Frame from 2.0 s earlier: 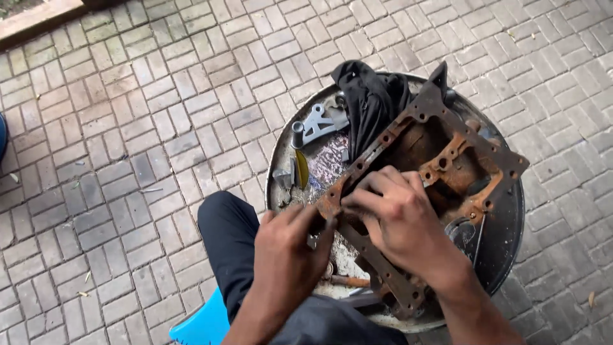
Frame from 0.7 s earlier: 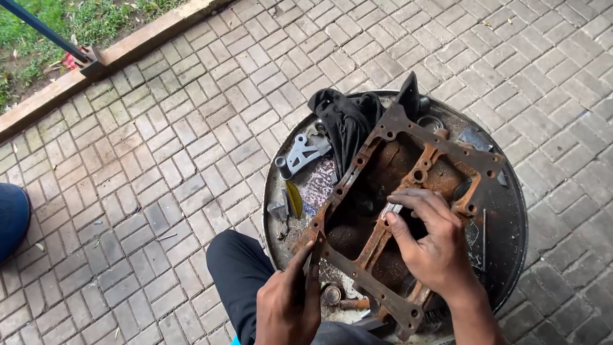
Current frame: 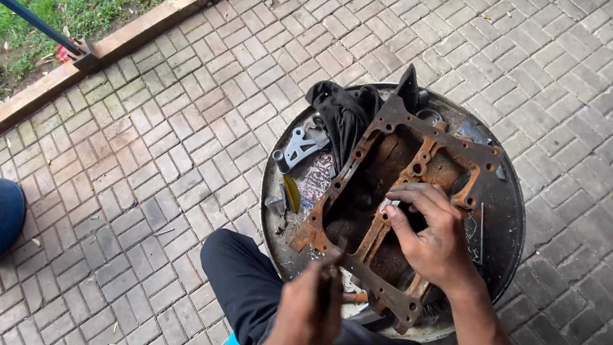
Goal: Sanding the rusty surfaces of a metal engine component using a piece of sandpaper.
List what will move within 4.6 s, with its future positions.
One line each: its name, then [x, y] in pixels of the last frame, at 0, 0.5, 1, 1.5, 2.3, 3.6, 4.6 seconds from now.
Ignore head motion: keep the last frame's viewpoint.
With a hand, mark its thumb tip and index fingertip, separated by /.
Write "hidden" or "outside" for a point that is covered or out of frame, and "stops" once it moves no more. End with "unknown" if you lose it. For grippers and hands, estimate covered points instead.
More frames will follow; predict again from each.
flat dark sanding strip: [337, 257] [338, 257] [348, 268] [366, 289] [381, 285] [361, 280] [310, 240]
left hand: [342, 279]/[339, 253] [338, 278]/[340, 265] [345, 285]/[345, 275] [360, 299]/[362, 285] [370, 299]/[374, 282] [362, 291]/[368, 272] [302, 255]/[304, 246]
right hand: [389, 210]/[390, 197] [389, 210]/[390, 198] [389, 211]/[391, 199] [390, 210]/[392, 198] [392, 210]/[393, 200] [421, 198]/[407, 193] [417, 202]/[405, 197]

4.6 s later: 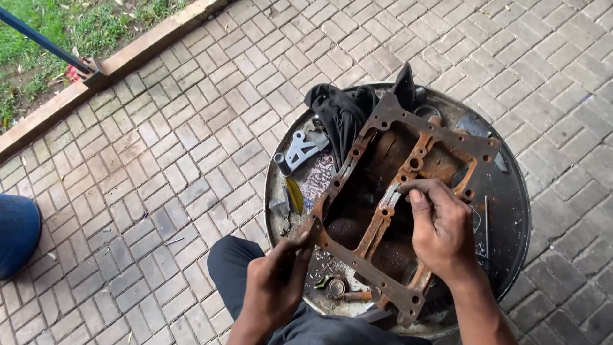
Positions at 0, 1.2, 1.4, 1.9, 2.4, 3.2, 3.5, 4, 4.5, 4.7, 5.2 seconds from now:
flat dark sanding strip: [311, 235] [287, 239] [291, 239] [292, 241] [291, 239] [292, 230] [295, 232] [291, 232] [328, 295] [348, 290] [313, 244]
left hand: [304, 250]/[306, 241] [286, 256]/[281, 230] [291, 257]/[290, 240] [291, 257]/[289, 236] [292, 260]/[287, 238] [289, 250]/[288, 225] [289, 245]/[289, 223] [285, 247]/[283, 228] [333, 298]/[319, 296] [299, 284]/[298, 272] [254, 250]/[253, 242]
right hand: [414, 193]/[402, 190] [409, 192]/[398, 190] [408, 193]/[397, 190] [406, 192]/[396, 190] [405, 192]/[395, 190] [404, 195]/[395, 193] [405, 194]/[395, 192] [395, 200]/[392, 194] [341, 294]/[332, 279] [360, 291]/[351, 283] [335, 235]/[330, 238]

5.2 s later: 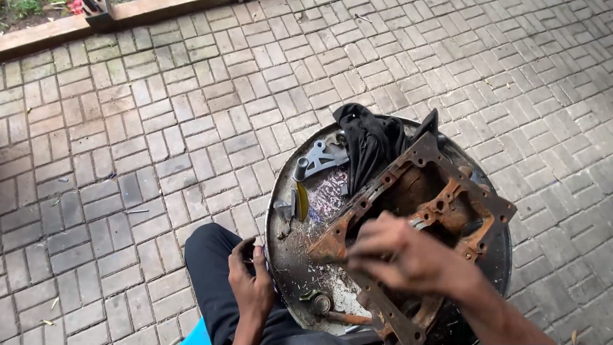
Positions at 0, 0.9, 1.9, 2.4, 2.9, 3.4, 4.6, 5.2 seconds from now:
flat dark sanding strip: [335, 261] [358, 202] [308, 246] [313, 239] [336, 218] [328, 233] [331, 228] [333, 228]
left hand: [257, 251]/[255, 242] [270, 240]/[261, 234] [271, 239]/[262, 233] [271, 239]/[263, 232] [265, 223]/[271, 213] [329, 232]/[328, 226] [332, 229]/[326, 228] [336, 229]/[323, 229]
right hand: [360, 258]/[354, 259] [362, 225]/[358, 214] [329, 252]/[330, 254] [335, 248]/[335, 242] [346, 251]/[345, 221] [355, 254]/[341, 230] [366, 239]/[345, 221] [359, 243]/[346, 223]

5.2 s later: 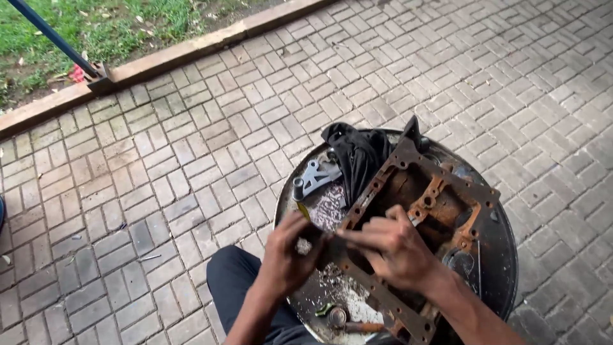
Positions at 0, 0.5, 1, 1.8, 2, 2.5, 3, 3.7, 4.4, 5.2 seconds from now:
flat dark sanding strip: [331, 237] [330, 242] [331, 243] [333, 246] [334, 250] [335, 258] [331, 256] [329, 235] stops
left hand: [332, 236]/[321, 239] [332, 241]/[323, 245] [333, 241]/[322, 246] [334, 248]/[326, 249] [336, 248]/[324, 251] [336, 256]/[323, 255] [332, 251]/[319, 249] [327, 233]/[319, 232] stops
right hand: [359, 248]/[343, 231] [360, 249]/[342, 233] [356, 252]/[340, 240] [354, 264]/[342, 246] [364, 260]/[343, 245] [355, 270]/[345, 253] [357, 266]/[342, 248] [355, 246]/[336, 228] [352, 251]/[335, 234] [345, 257]/[335, 240]

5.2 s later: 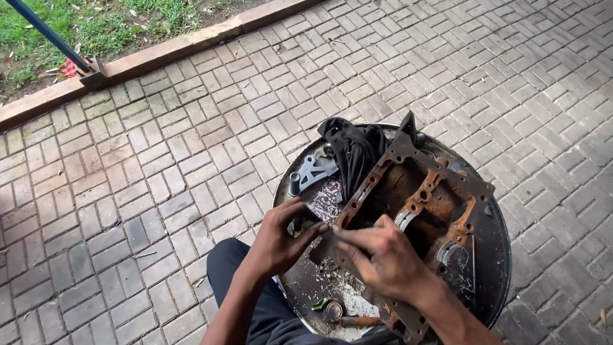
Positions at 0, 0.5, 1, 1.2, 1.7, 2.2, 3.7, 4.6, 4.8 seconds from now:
flat dark sanding strip: [328, 229] [324, 235] [318, 243] [322, 237] [322, 235] [323, 247] [337, 208] [341, 204] [340, 212]
left hand: [327, 228]/[321, 226] [323, 231]/[315, 231] [318, 236]/[309, 235] [317, 230]/[312, 231] [320, 231]/[312, 232] [321, 239]/[309, 247] [334, 203]/[326, 205] [338, 198]/[329, 199] [339, 200]/[331, 202]
right hand: [342, 250]/[333, 234] [335, 254]/[332, 239] [333, 261]/[326, 244] [334, 257]/[329, 240] [341, 252]/[332, 235] [342, 258]/[333, 242] [358, 226]/[349, 208] [360, 216]/[352, 207] [361, 223]/[351, 214]

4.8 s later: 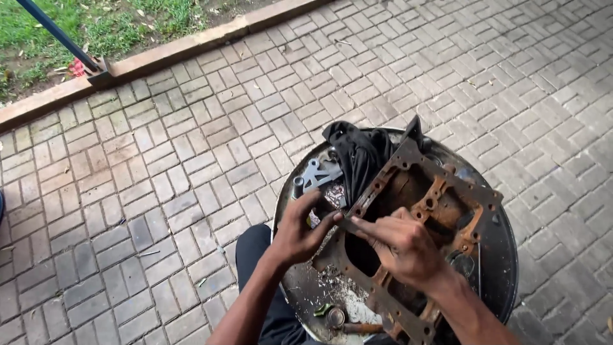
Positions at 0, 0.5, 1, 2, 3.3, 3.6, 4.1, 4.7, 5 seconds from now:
flat dark sanding strip: [344, 221] [345, 214] [342, 212] [338, 236] [331, 233] [331, 229] [333, 263] [352, 233] [352, 210]
left hand: [342, 210]/[334, 212] [340, 207]/[333, 208] [339, 209]/[331, 211] [328, 232]/[322, 231] [328, 231]/[313, 235] [327, 229]/[311, 233] [317, 264]/[308, 244] [271, 262]/[270, 248] [273, 263]/[275, 252]
right hand: [365, 233]/[355, 223] [366, 227]/[356, 218] [365, 223]/[357, 217] [353, 246]/[348, 238] [348, 245]/[344, 236] [350, 242]/[341, 231] [359, 273]/[348, 258] [364, 251]/[360, 236] [369, 237]/[365, 223]

